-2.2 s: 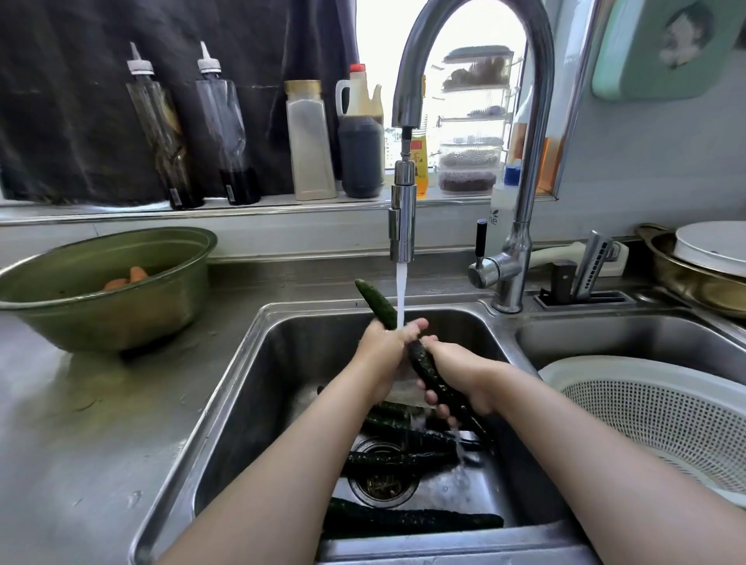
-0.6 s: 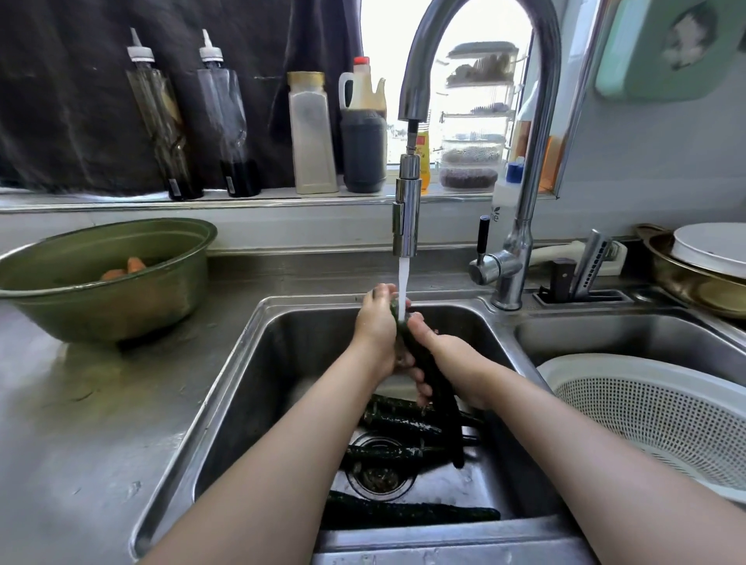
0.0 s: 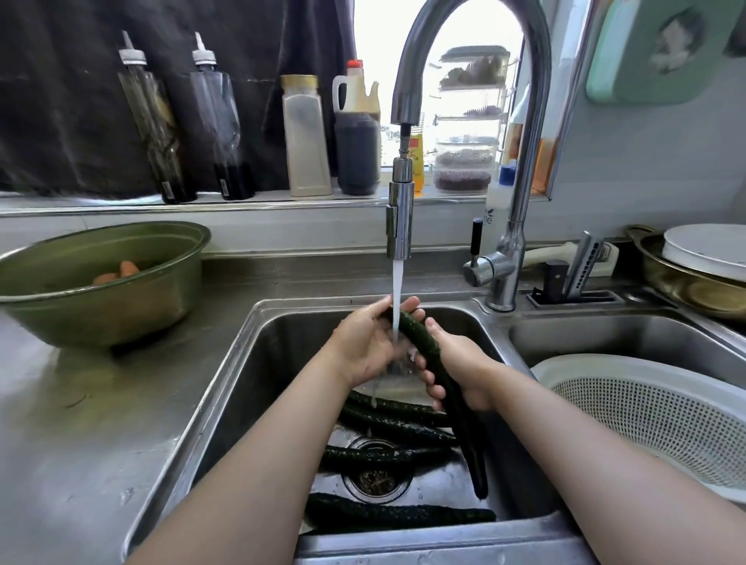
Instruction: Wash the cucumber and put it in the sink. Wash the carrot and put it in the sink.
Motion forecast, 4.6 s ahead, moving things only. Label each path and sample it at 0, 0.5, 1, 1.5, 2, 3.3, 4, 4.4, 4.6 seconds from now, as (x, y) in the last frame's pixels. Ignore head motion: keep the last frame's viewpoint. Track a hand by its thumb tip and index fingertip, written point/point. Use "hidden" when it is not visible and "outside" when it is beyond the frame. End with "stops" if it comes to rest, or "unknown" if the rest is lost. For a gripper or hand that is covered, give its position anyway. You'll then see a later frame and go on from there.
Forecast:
long dark green cucumber: (451, 394) (445, 393) (403, 348) (376, 344) (368, 449) hidden (377, 444) stops
large orange carrot: (128, 269) (128, 269) (128, 269) (128, 269) (128, 269) (107, 276) (114, 197) (290, 283) (362, 345)
left hand: (391, 304)/(412, 305) (409, 320)/(409, 317) (336, 294)/(347, 289) (330, 303)/(343, 312) (357, 394)/(331, 407) (68, 265)/(85, 259) (98, 183)/(113, 181) (255, 231)/(255, 263) (328, 290)/(330, 310)
right hand: (426, 315)/(420, 365) (417, 326)/(413, 371) (404, 348)/(388, 361) (387, 348)/(386, 367) (391, 445)/(383, 430) (87, 286)/(113, 258) (100, 197)/(129, 199) (279, 251)/(263, 271) (352, 311)/(334, 334)

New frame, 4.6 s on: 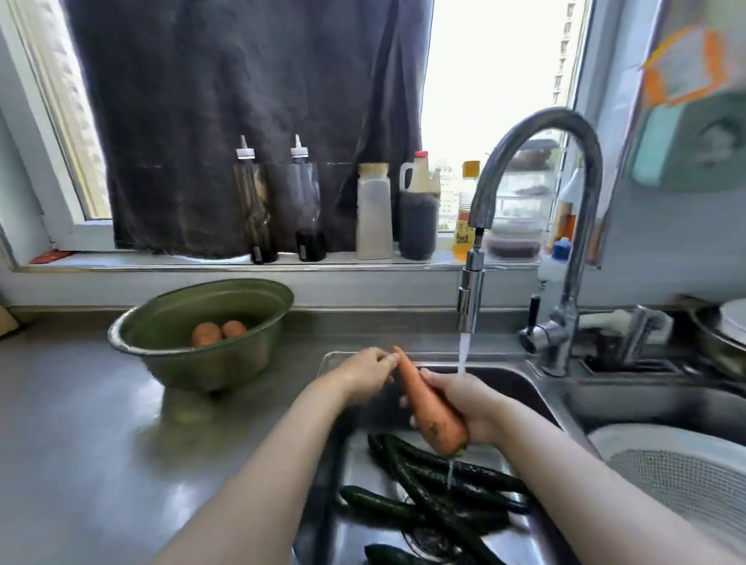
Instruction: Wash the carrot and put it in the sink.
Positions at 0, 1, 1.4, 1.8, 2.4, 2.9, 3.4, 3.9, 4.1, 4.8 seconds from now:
large orange carrot: (428, 404) (440, 406) (432, 394) (431, 391) (420, 387) (426, 386) (430, 386) (461, 425) (460, 429) (473, 430)
left hand: (397, 352)/(397, 369) (429, 376)/(439, 372) (420, 366)/(419, 368) (419, 368)/(430, 371) (415, 371)/(415, 368) (418, 364)/(421, 367) (420, 360)/(428, 366) (467, 378)/(467, 367) (452, 366)/(461, 380) (460, 369)/(478, 379)
right hand: (419, 372)/(402, 393) (444, 405)/(435, 411) (447, 410)/(436, 403) (454, 390)/(438, 402) (447, 392)/(434, 394) (463, 379)/(446, 393) (463, 383)/(450, 406) (472, 420)/(449, 409) (464, 409)/(449, 417) (475, 462)/(465, 443)

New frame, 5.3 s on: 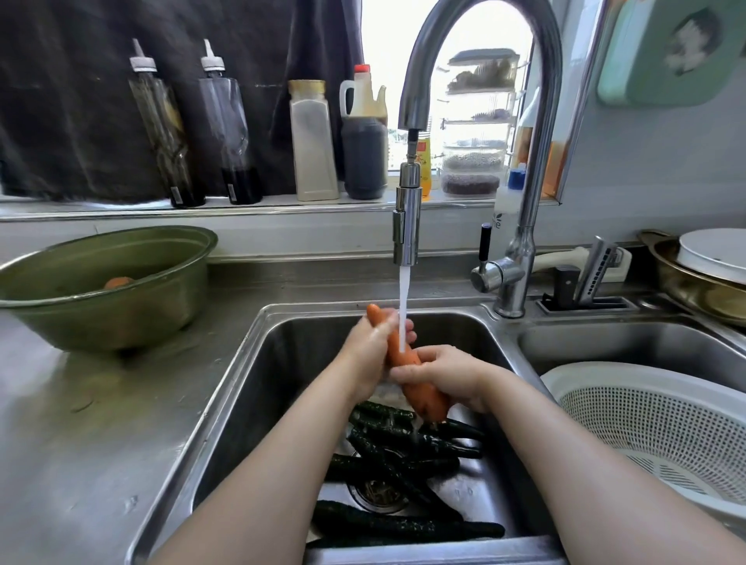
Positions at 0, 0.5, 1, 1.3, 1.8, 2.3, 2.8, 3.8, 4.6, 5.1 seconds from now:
large orange carrot: (408, 367) (404, 369) (401, 369) (400, 366) (396, 371) (422, 380) (413, 369) (410, 349) (384, 345) (386, 337)
left hand: (389, 310)/(400, 313) (416, 318)/(419, 316) (414, 315)/(419, 316) (413, 314)/(418, 315) (380, 292)/(394, 317) (405, 312)/(405, 302) (402, 320)/(430, 384) (408, 331)/(420, 345) (387, 303)/(401, 315) (386, 305)/(390, 319)
right hand: (388, 380)/(396, 379) (485, 281)/(496, 270) (473, 237)/(465, 241) (468, 236)/(460, 242) (400, 319)/(406, 350) (406, 314)/(395, 370) (402, 302)/(388, 333) (412, 315)/(394, 338) (389, 334)/(383, 319) (398, 329)/(383, 345)

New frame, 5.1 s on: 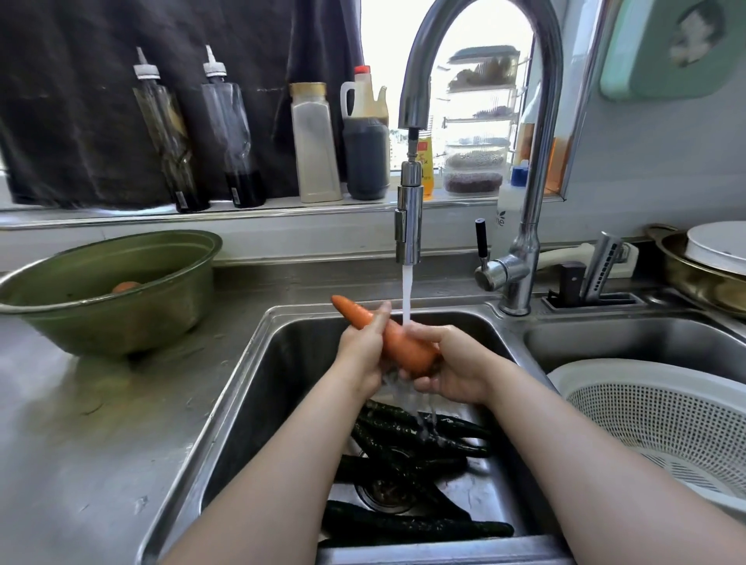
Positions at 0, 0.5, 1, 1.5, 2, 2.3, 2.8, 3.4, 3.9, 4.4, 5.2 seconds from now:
large orange carrot: (390, 337) (372, 334) (377, 325) (369, 327) (384, 330) (381, 329) (387, 356) (378, 375) (377, 388) (377, 381) (376, 356)
left hand: (390, 305)/(394, 319) (369, 307)/(366, 308) (376, 301)/(367, 302) (360, 304)/(370, 301) (378, 307)/(386, 304) (367, 303)/(379, 303) (378, 359)/(380, 351) (389, 322)/(406, 375) (396, 322)/(411, 369) (397, 325)/(409, 374) (395, 377)/(398, 353)
right hand: (402, 329)/(388, 344) (385, 336)/(381, 338) (392, 333)/(383, 339) (387, 335)/(372, 345) (386, 330)/(380, 354) (395, 345)/(383, 342) (423, 313)/(425, 326) (399, 319)/(383, 324) (394, 327)/(381, 337) (403, 322)/(389, 342) (386, 348)/(390, 339)

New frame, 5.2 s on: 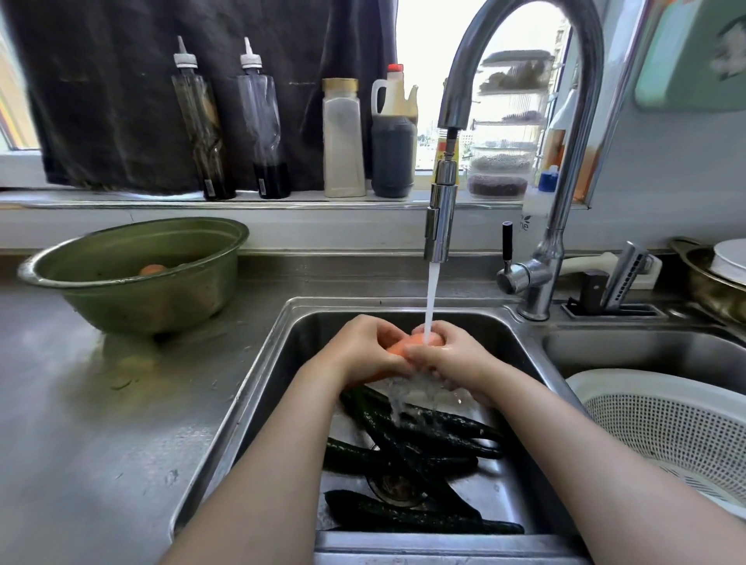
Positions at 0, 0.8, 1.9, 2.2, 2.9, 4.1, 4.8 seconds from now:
large orange carrot: (396, 352) (399, 341) (401, 342) (395, 343) (399, 345) (390, 367) (390, 364)
left hand: (415, 373)/(418, 350) (414, 353)/(416, 325) (418, 360)/(422, 334) (408, 359)/(405, 328) (413, 363)/(411, 330) (407, 324)/(415, 357) (404, 328)/(409, 371)
right hand: (406, 344)/(410, 336) (422, 333)/(416, 321) (405, 339)/(420, 330) (419, 343)/(414, 333) (427, 314)/(420, 327) (415, 318)/(404, 326) (419, 326)/(410, 325)

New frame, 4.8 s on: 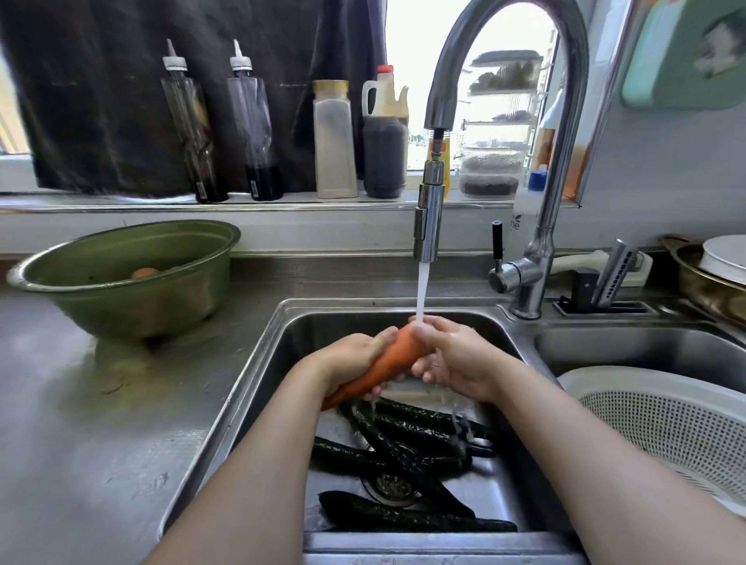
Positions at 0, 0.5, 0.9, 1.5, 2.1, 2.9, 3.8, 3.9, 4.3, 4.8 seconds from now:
large orange carrot: (382, 365) (386, 360) (382, 348) stops
left hand: (396, 328)/(401, 371) (415, 357)/(395, 365) (408, 359)/(396, 355) (406, 359)/(396, 351) (407, 363)/(397, 349) (410, 350)/(398, 351) (402, 358)/(396, 350) (403, 363)/(397, 346) (401, 375)/(398, 343) (412, 372)/(403, 350)
right hand: (410, 326)/(402, 325) (424, 317)/(402, 327) (403, 329)/(399, 332) (411, 342)/(401, 334) (401, 344)/(401, 332) (413, 330)/(401, 326) (404, 352)/(398, 326) (400, 338)/(397, 328) (402, 345)/(397, 331) (397, 362)/(402, 337)

